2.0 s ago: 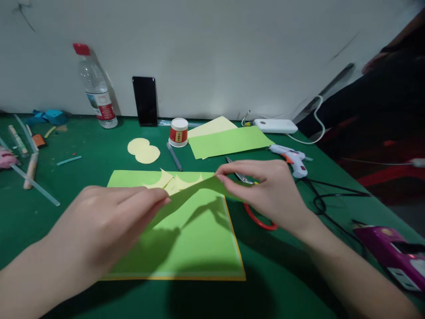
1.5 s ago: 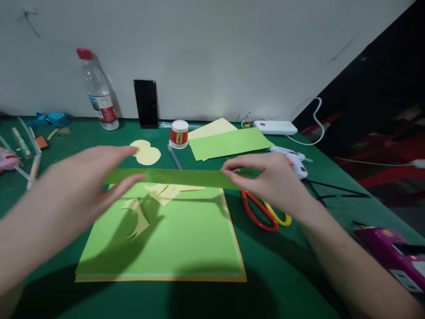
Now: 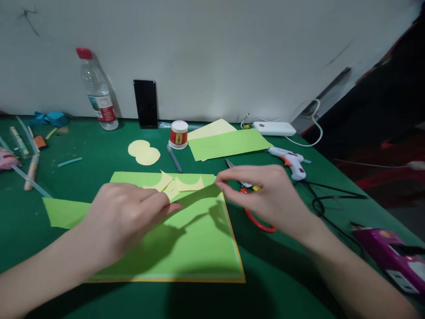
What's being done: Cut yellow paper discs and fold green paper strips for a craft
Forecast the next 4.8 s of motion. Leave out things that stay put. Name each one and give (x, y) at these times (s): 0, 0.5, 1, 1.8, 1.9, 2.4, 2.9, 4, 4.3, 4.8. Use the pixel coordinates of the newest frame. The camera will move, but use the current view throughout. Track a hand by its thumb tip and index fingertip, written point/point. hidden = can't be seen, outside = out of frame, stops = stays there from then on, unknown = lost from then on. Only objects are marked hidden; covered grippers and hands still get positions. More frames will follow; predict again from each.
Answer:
folded green paper strip: (136, 208) (133, 219) (132, 226) (143, 225) (142, 226) (158, 222) (194, 179) (202, 197) (211, 182) (219, 185)
left hand: (176, 208)/(153, 216) (185, 214)/(164, 224) (181, 217)/(171, 235) (179, 217)/(168, 233) (180, 216)/(168, 232) (177, 214)/(183, 218) unknown
right hand: (221, 184)/(216, 192) (201, 213)/(195, 220) (192, 225)/(190, 230) (191, 236)/(192, 246) (192, 230)/(192, 236) (198, 214)/(193, 217) (241, 181)/(233, 186) (230, 185)/(222, 187) (269, 128)/(238, 145) (207, 193)/(193, 180)

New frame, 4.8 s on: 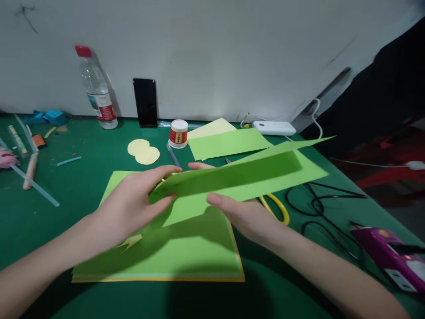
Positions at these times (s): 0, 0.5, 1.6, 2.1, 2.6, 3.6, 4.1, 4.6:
folded green paper strip: (219, 184) (175, 184) (126, 209) (160, 168) (178, 120) (184, 204) (187, 214) (175, 202)
large green paper sheet: (166, 232) (166, 232) (166, 232) (166, 232) (155, 224) (171, 207) stops
curved yellow paper scrap: (133, 236) (133, 236) (133, 236) (133, 236) (126, 226) (173, 174) stops
left hand: (173, 193)/(182, 173) (152, 199)/(161, 188) (189, 213)/(190, 205) (140, 180)/(140, 177) (116, 147)/(115, 162) (141, 199)/(137, 204) (127, 178)/(115, 182) (183, 201)/(190, 204)

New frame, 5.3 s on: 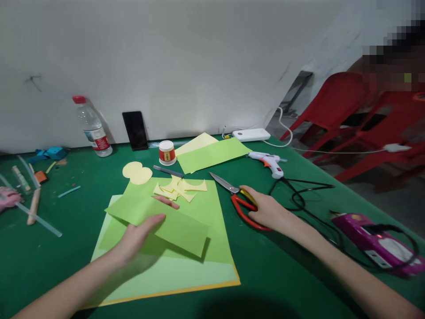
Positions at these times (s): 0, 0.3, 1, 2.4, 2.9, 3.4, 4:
folded green paper strip: (159, 222) (132, 171) (133, 167) (138, 176) (148, 180) (151, 181) (148, 190)
red and yellow scissors: (242, 197) (259, 187) (207, 220) (211, 222) (207, 221) (202, 222) hidden
left hand: (164, 212)/(169, 207) (115, 164)/(114, 153) (115, 159)/(118, 151) (121, 160)/(125, 149) (142, 173)/(143, 177) (157, 197)/(156, 192) (158, 202)/(166, 187)
right hand: (254, 213)/(241, 188) (245, 192)/(235, 185) (211, 233)/(224, 270) (216, 234)/(228, 274) (210, 238)/(184, 231) (204, 242)/(181, 235) unknown

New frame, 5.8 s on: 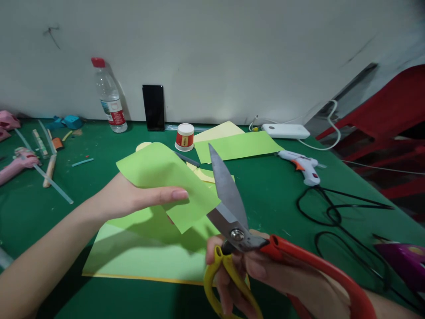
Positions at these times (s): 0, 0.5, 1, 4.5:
red and yellow scissors: (244, 245) (239, 248) (233, 254) (238, 248)
left hand: (184, 194)/(189, 185) (178, 197)/(182, 184) (173, 202)/(178, 187) (172, 197)/(177, 187)
right hand: (244, 256)/(210, 267) (240, 262)/(243, 310) (240, 300)/(195, 261) (225, 254)/(196, 251)

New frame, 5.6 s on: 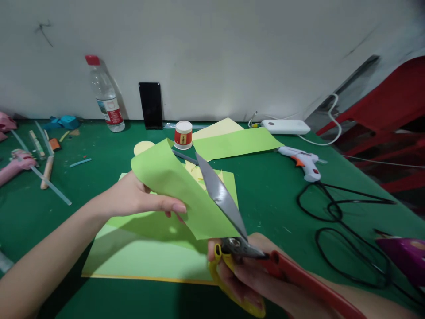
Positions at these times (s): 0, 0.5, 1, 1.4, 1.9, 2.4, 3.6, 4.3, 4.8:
folded green paper strip: (183, 188) (178, 186) (122, 104) (144, 134) (163, 159) (181, 163) (203, 228) (223, 219) (220, 225)
red and yellow scissors: (240, 250) (239, 249) (259, 207) (267, 190) (273, 215) stops
left hand: (186, 212)/(187, 204) (181, 208)/(187, 192) (120, 114)/(120, 121) (153, 140)/(149, 156) (178, 165)/(179, 157) (206, 224)/(199, 226) (198, 191)/(200, 176) (227, 230)/(226, 205) (188, 171)/(178, 194)
right hand: (231, 264)/(218, 277) (232, 281)/(206, 265) unknown

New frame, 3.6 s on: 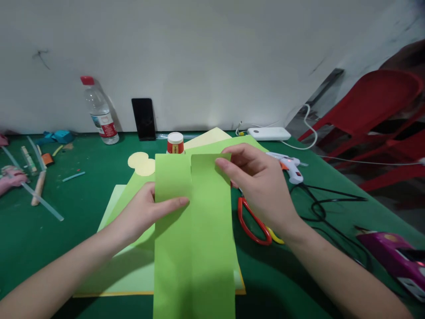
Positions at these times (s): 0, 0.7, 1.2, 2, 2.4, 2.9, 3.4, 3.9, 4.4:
folded green paper strip: (193, 235) (211, 226) (208, 231) (202, 228) (199, 225) (195, 218) (195, 206) (187, 193) (192, 194)
left hand: (188, 200)/(190, 186) (215, 236)/(215, 212) (178, 181)/(170, 204) (170, 173)/(160, 198) (182, 185)/(165, 215) (177, 182)/(162, 214) (181, 184)/(163, 211) (168, 174)/(160, 201) (175, 182)/(165, 211)
right hand: (215, 161)/(219, 161) (215, 154)/(218, 157) (207, 164)/(206, 165) unknown

